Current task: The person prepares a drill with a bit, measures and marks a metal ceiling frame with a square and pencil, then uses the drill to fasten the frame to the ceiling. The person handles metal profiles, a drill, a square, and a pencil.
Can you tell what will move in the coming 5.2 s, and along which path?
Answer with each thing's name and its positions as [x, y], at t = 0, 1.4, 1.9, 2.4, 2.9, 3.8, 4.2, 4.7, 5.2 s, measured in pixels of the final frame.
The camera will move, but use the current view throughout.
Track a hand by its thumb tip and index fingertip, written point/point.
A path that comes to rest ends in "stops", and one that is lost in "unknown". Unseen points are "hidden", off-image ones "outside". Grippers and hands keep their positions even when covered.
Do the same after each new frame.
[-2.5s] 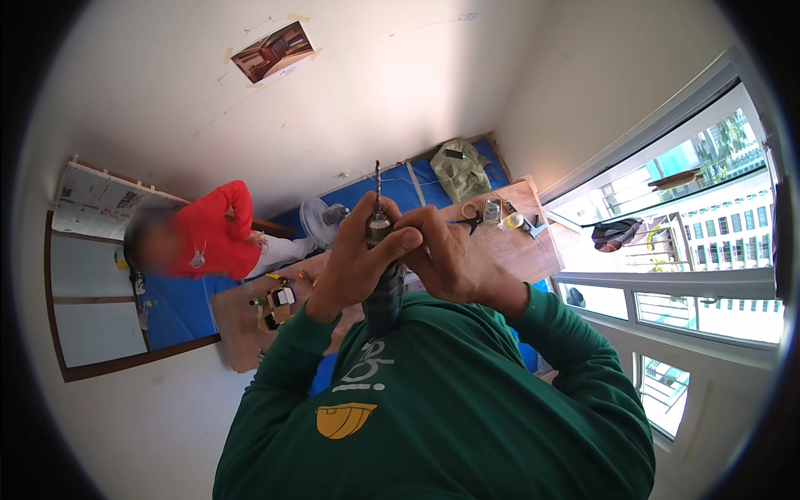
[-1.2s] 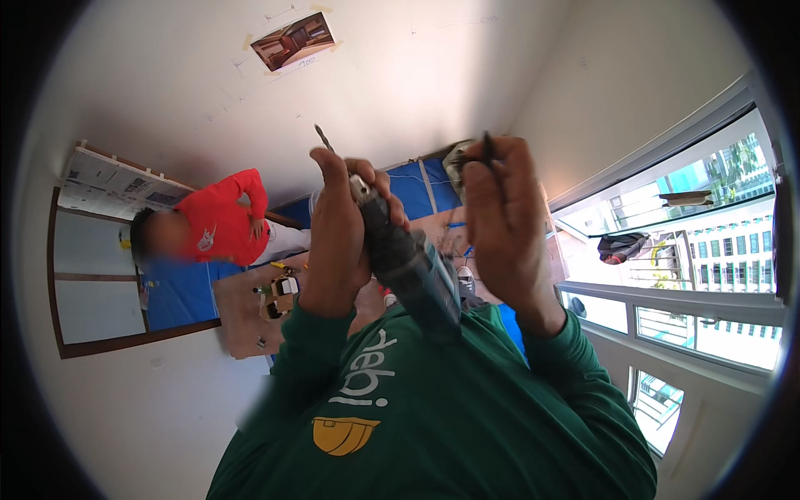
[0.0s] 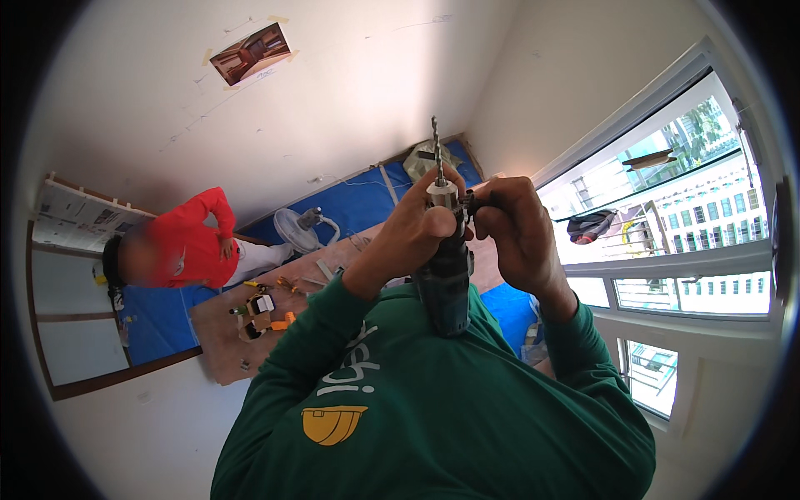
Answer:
dark teal corded drill with bit: [444, 269] [461, 271] [461, 294] [461, 320] [463, 321] [438, 257] [448, 270] [457, 282] [465, 301]
black chuck key: [470, 203] [491, 202] [518, 215] hidden hidden [477, 205] [488, 219] [495, 217] [507, 218]
left hand: [466, 203]/[460, 193] [480, 180]/[498, 189] [546, 233]/[506, 171] [564, 268]/[536, 214] [568, 260]/[539, 205] [433, 212]/[454, 173] [465, 252]/[453, 177] [484, 257]/[476, 205] [544, 225]/[504, 208]
right hand: [484, 211]/[483, 195] [497, 215]/[503, 208] [496, 224]/[513, 160] [547, 213]/[498, 180] [532, 193]/[485, 214] [490, 215]/[487, 195] [504, 226]/[506, 210] [496, 228]/[505, 214] [503, 246]/[512, 227]

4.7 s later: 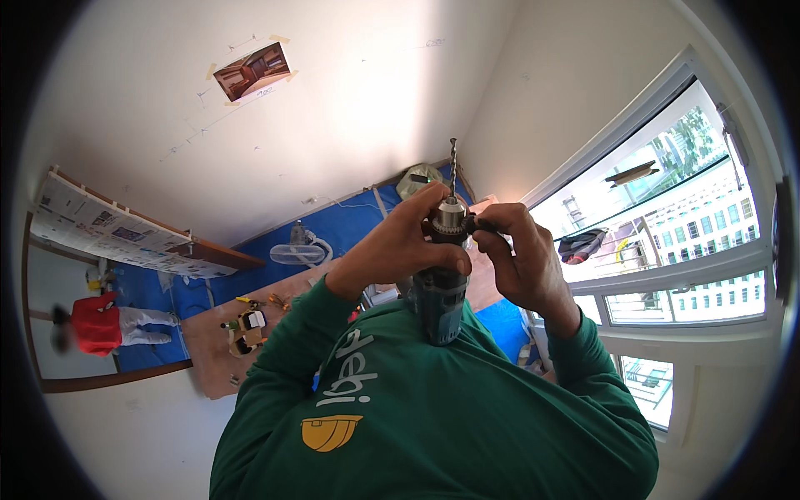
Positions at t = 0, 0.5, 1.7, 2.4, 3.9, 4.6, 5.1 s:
dark teal corded drill with bit: [441, 287] [447, 304] [495, 253] [420, 300] [437, 291] [440, 289] [439, 325]
black chuck key: [476, 224] [487, 225] hidden [502, 208] [469, 217] [497, 235] hidden
left hand: [467, 263]/[459, 215] [520, 227]/[484, 216] [524, 249]/[493, 231] [438, 204]/[452, 205] [482, 246]/[442, 208] [493, 201]/[471, 199] [522, 232]/[494, 222]
right hand: [478, 235]/[486, 221] [484, 252]/[493, 233] [497, 256]/[506, 207] [488, 221]/[480, 198] [473, 227]/[475, 205] [539, 155]/[485, 152] [523, 190]/[476, 213]

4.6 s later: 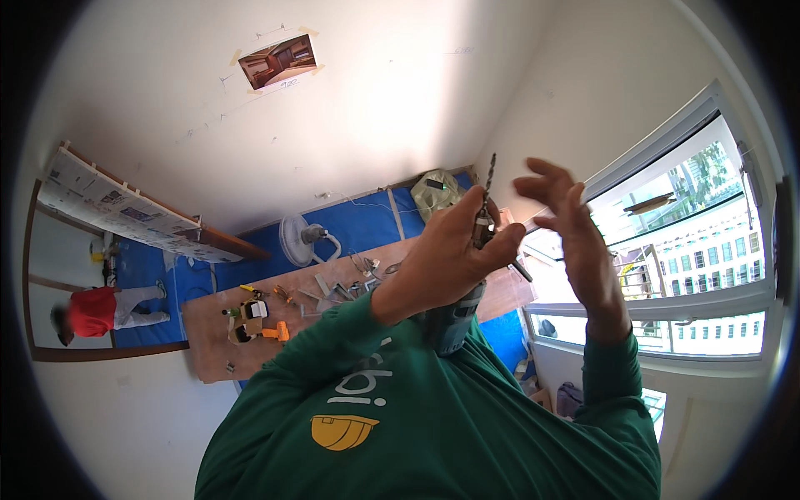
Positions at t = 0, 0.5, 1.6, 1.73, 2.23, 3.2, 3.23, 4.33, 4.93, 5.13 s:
dark teal corded drill with bit: [455, 312] [443, 347] [401, 315] [398, 316] [396, 296] [335, 311] [337, 312] [367, 328] stops
black chuck key: [518, 264] hidden [432, 270] [424, 261] hidden hidden hidden hidden hidden hidden
short straight metal channel: [390, 300] [390, 300] [390, 300] [390, 300] [390, 300] [390, 300] [390, 300] [390, 300] [403, 309] [406, 307]
left hand: [518, 231]/[494, 223] [544, 266]/[516, 252] [383, 196]/[406, 228] [377, 202]/[387, 237] [352, 201]/[368, 230] [346, 266]/[345, 284] [348, 269]/[345, 285] [372, 303]/[364, 313] [373, 304]/[362, 304] [372, 304]/[361, 303]
right hand: [571, 192]/[514, 178] [549, 222]/[497, 238] [451, 280]/[445, 279] [425, 286]/[419, 294] [421, 280]/[410, 291] [454, 371]/[468, 366] [458, 367]/[471, 362] [410, 315]/[406, 305] [420, 317]/[418, 313] [406, 314]/[406, 307]

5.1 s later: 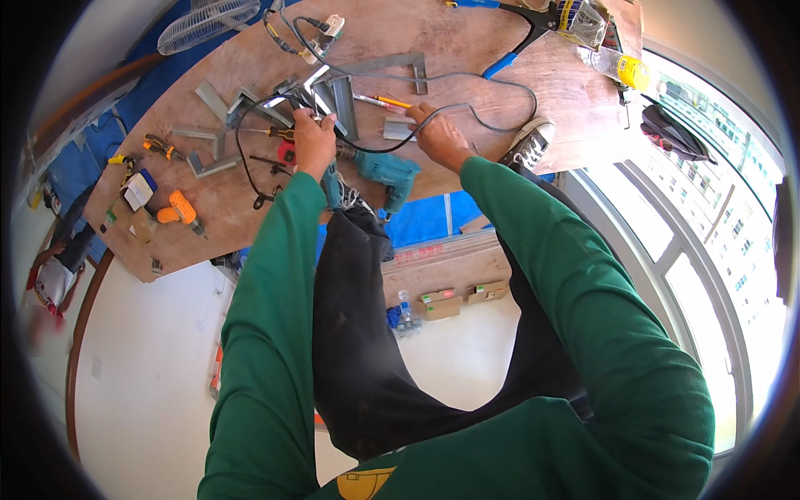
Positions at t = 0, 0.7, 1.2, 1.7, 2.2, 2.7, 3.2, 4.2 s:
dark teal corded drill with bit: [331, 182] [315, 173] stops
white and red marker pen: [372, 101] [411, 102] [467, 199] [438, 166] [417, 176] [514, 138] [677, 271] hidden
L-shaped metal bracket: [344, 105] [344, 105] [344, 105] [350, 93] [363, 106] [409, 168] [531, 499] hidden
left hand: [334, 114]/[309, 111] [379, 204]/[371, 198] [383, 191]/[376, 190] [364, 107]/[341, 114] [368, 93]/[336, 101] [389, 133]/[398, 141] [593, 378]/[581, 326] unknown
right hand: [409, 132]/[411, 116] [419, 130]/[420, 136] [465, 214]/[465, 228] [442, 192]/[445, 209] [429, 204]/[430, 222] [510, 167]/[501, 154] [645, 286]/[606, 285] unknown

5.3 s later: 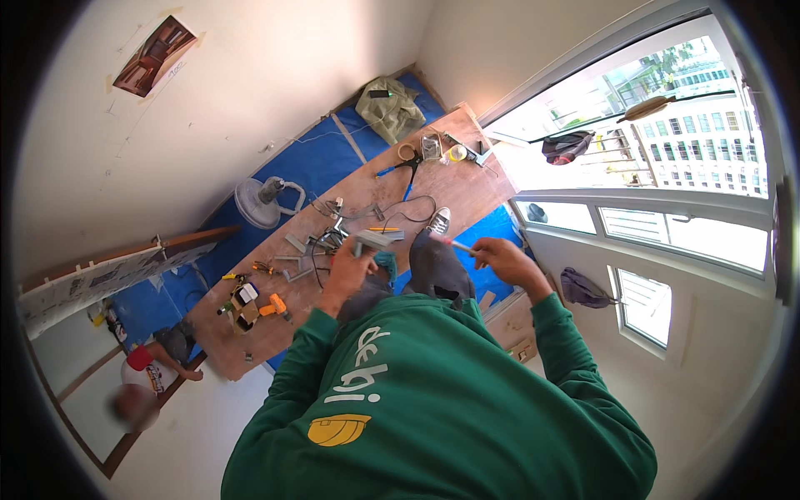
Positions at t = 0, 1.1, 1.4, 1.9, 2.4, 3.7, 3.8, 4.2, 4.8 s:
white and red marker pen: [455, 244] [605, 216] [663, 222] [711, 278] [702, 323] [623, 409] [630, 401] [635, 398] [718, 329]
L-shaped metal bracket: [368, 241] [421, 106] outside hidden hidden hidden hidden hidden hidden
left hand: [376, 247]/[374, 242] [419, 83]/[422, 80] outside unknown
right hand: [477, 255]/[473, 256] [612, 232]/[602, 229] [656, 247]/[651, 236] [692, 279]/[681, 276] [681, 305]/[678, 296] [603, 392]/[614, 389] [611, 385]/[620, 382] [625, 379]/[629, 376] [707, 318]/[704, 314]

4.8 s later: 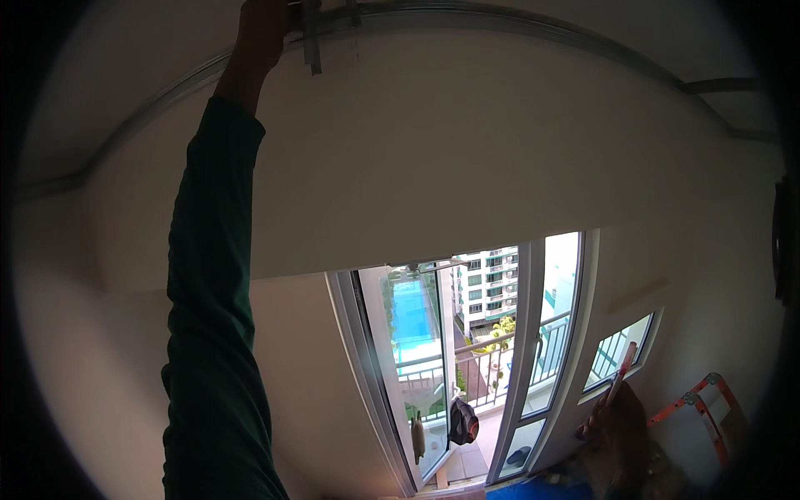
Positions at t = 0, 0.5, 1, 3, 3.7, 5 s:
white and red marker pen: [619, 377] [353, 251] [326, 141] [607, 394] [752, 313] hidden
L-shaped metal bracket: [311, 27] [321, 229] [279, 102] hidden [332, 9] [383, 12]
left hand: outside [316, 191]/[329, 197] [281, 119]/[278, 136] [233, 125]/[248, 143] [333, 1]/[334, 10] outside
right hand: [604, 405]/[601, 404] [331, 278]/[334, 288] [292, 162]/[284, 179] [586, 401]/[567, 408] [717, 302]/[691, 333] unknown

